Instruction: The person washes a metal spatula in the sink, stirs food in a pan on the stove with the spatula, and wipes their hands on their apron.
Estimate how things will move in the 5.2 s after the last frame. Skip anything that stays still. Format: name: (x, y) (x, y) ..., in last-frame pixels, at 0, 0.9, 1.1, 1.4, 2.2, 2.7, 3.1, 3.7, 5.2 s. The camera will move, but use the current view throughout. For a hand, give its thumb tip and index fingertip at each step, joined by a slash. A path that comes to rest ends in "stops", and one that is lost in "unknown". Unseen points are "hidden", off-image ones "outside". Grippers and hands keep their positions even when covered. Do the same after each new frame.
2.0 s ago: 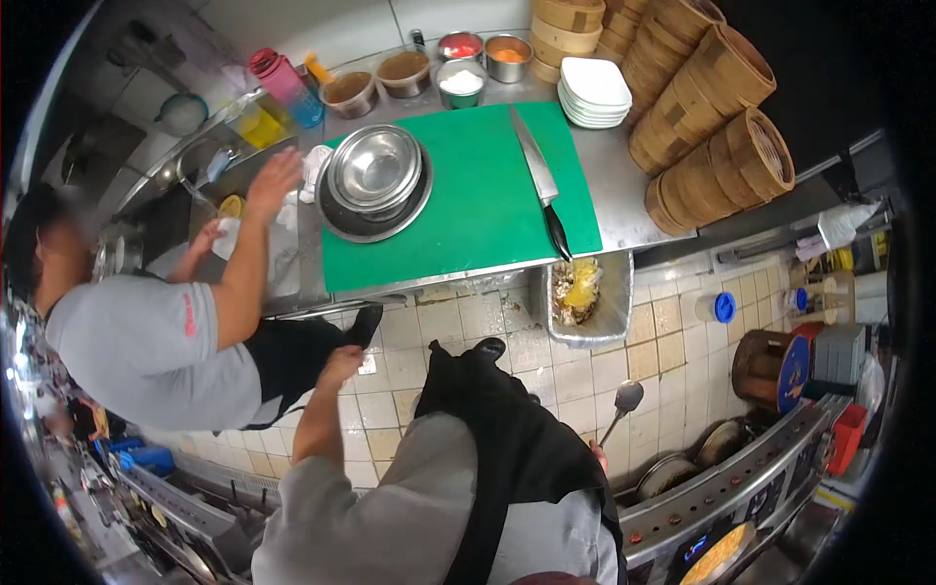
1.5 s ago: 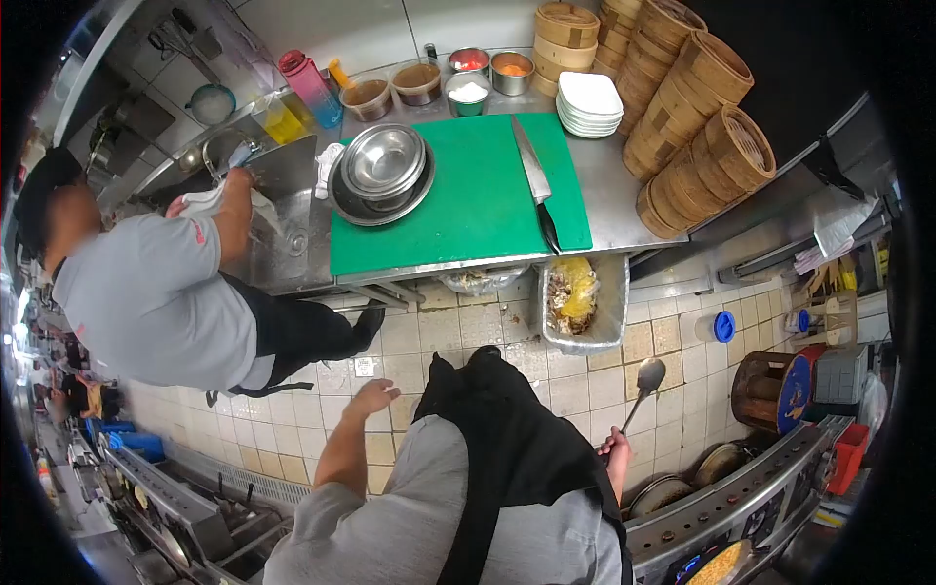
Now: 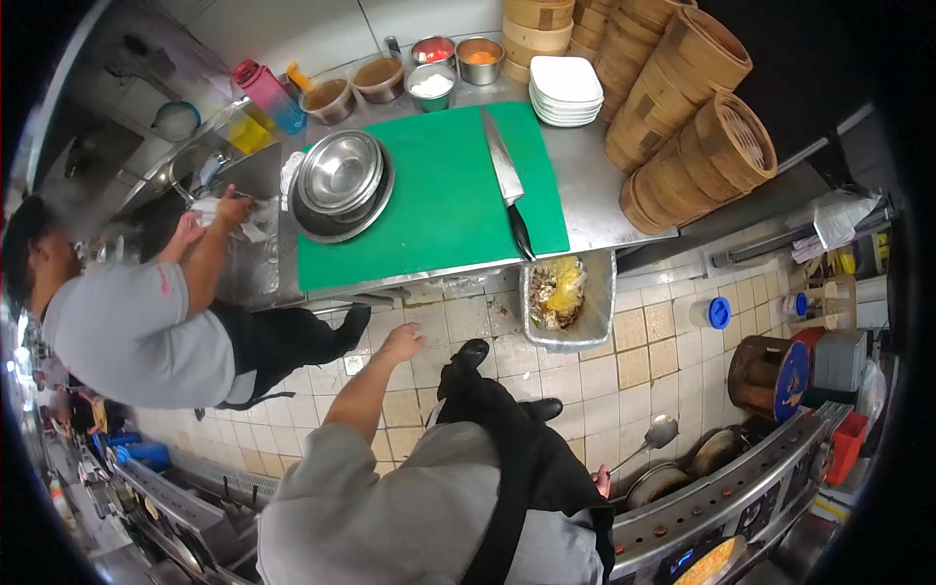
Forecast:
long metal spatula with black handle: (638, 450) (719, 443) (738, 438) (757, 457) (751, 466) (784, 433) (775, 457) (734, 526) (744, 550)
pink striped towel: hidden (823, 245) (823, 245) (823, 245) (826, 241) (808, 226) (805, 230) hidden hidden
left hand: (423, 339)/(418, 327) (685, 359)/(673, 361) (749, 312)/(747, 311) (798, 294)/(794, 295) (812, 280)/(817, 278) (810, 256)/(813, 260) (807, 269)/(811, 264) (793, 377)/(794, 374) (759, 551)/(757, 554)
right hand: (605, 465)/(601, 469) (689, 465)/(687, 464) (712, 454)/(708, 452) (740, 452)/(739, 454) (734, 466)/(732, 468) (777, 417)/(772, 422) (775, 423)/(771, 430) (747, 486)/(742, 491) (764, 532)/(754, 546)

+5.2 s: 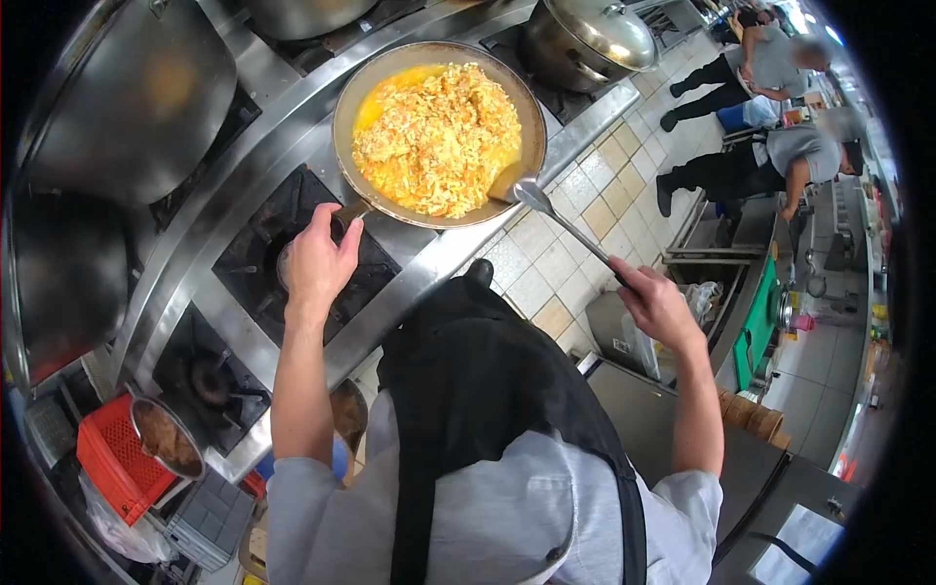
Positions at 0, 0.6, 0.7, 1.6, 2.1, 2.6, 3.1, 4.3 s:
long metal spatula with black handle: (570, 230) (525, 198) (527, 203) (567, 191) (564, 207) (538, 194) (548, 195) (440, 113)
left hand: (357, 223)/(337, 211) (363, 219)/(341, 209) (362, 218)/(341, 208) (363, 218)/(340, 207) (364, 218)/(342, 211) (363, 218)/(340, 209) (358, 219)/(335, 210) (347, 317)/(303, 304)
right hand: (627, 291)/(616, 256) (551, 267)/(547, 243) (554, 275)/(551, 252) (602, 252)/(605, 237) (589, 282)/(592, 253) (559, 271)/(562, 243) (578, 255)/(575, 227) (519, 159)/(494, 129)

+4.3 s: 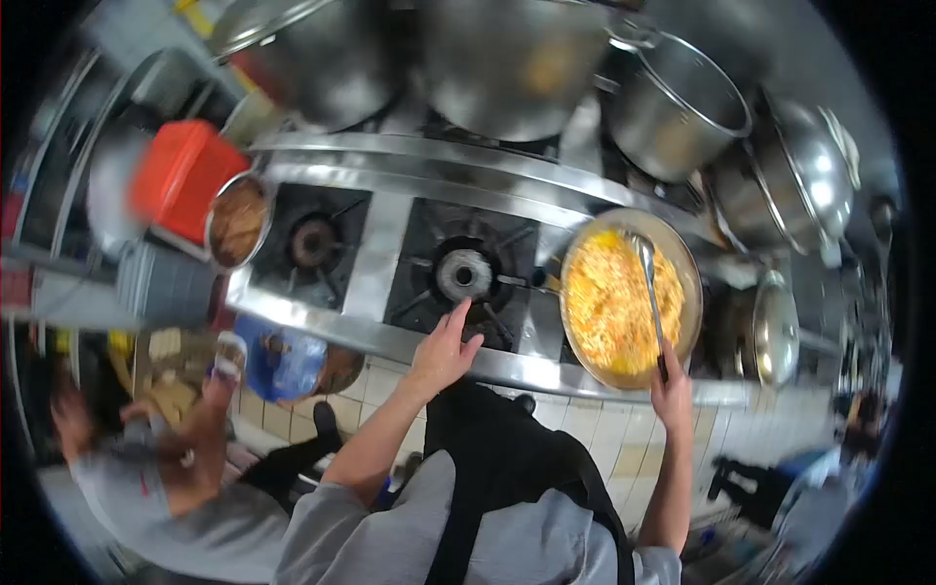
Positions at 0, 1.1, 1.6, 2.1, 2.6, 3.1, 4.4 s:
long metal spatula with black handle: (652, 300) (637, 333) (658, 343) (654, 367) (650, 348) (650, 350) (600, 356)
left hand: (477, 341)/(463, 300) (428, 466)/(418, 460) (426, 473)/(416, 466) (431, 458)/(425, 446) (423, 428)/(424, 427) (420, 396)/(419, 397) (553, 294)/(548, 266)
right hand: (660, 373)/(667, 341) (653, 399)/(657, 371) (655, 408)/(665, 382) (644, 431)/(657, 408) (630, 417)/(649, 391) (629, 419)/(649, 391) (616, 435)/(621, 397)

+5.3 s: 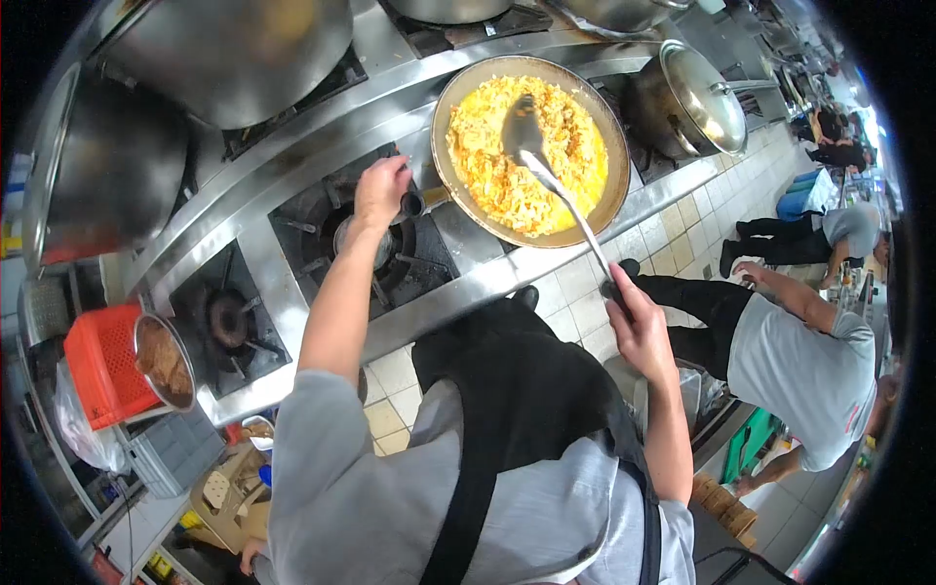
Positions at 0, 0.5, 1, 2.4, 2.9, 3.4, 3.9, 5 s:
long metal spatula with black handle: (567, 202) (596, 241) (605, 237) (616, 253) (611, 249) (642, 196) (598, 167) (631, 227)
left hand: (407, 172)/(406, 159) (404, 146)/(405, 145) (427, 102)/(431, 92) (466, 149)/(474, 119) (449, 216)/(435, 194) stops
right hand: (613, 308)/(615, 267) (615, 334)/(620, 305) (630, 323)/(639, 294) (641, 349)/(648, 316) (624, 328)/(627, 288) (655, 291)/(661, 250) (630, 245)/(627, 207) (674, 321)/(672, 274)

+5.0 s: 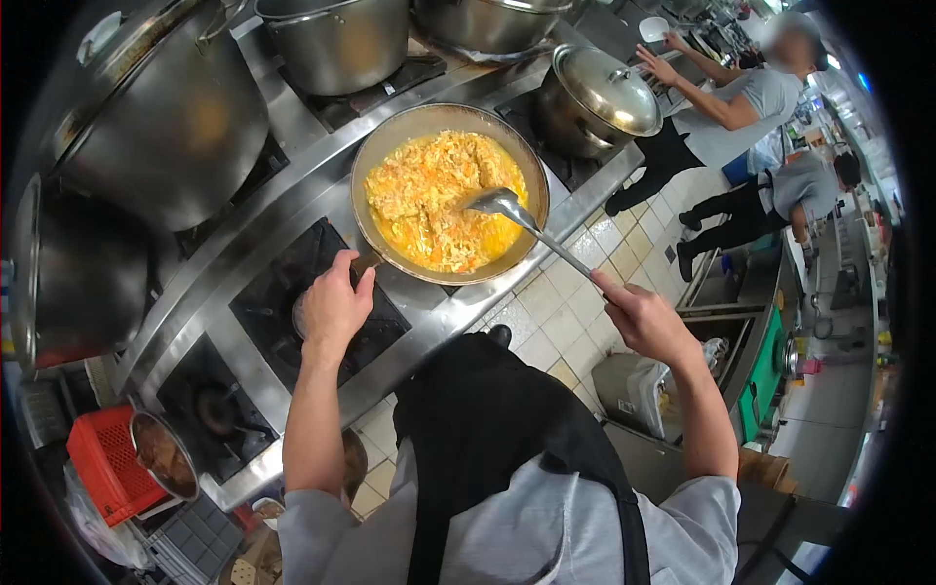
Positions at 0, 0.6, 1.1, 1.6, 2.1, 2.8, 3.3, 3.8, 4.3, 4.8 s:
long metal spatula with black handle: (546, 240) (536, 251) (522, 278) (557, 209) (545, 237) (533, 281) (539, 275) (478, 182) (477, 199) (461, 166)
right hand: (614, 313)/(597, 271) (610, 332)/(595, 290) (590, 339)/(571, 306) (576, 264)/(574, 240) (567, 295)/(565, 287) (556, 334)/(541, 330) (573, 336)/(556, 325) (536, 262)/(534, 228) (555, 260)/(534, 227) (514, 216)/(507, 195)

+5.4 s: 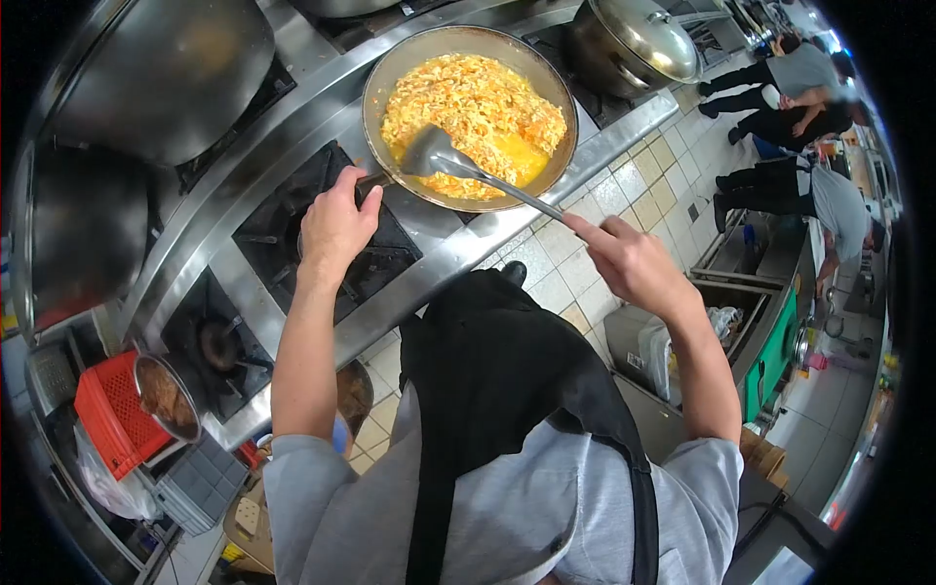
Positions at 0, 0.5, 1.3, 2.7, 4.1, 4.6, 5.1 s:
long metal spatula with black handle: (497, 183) (573, 223) (512, 138) (519, 130) (551, 118) (577, 137) (478, 110)
right hand: (603, 256)/(577, 217) (627, 290)/(614, 256) (607, 220)/(585, 179) (567, 193)/(557, 162) (602, 202)/(597, 173) (609, 220)/(607, 193) (532, 171)/(519, 144)

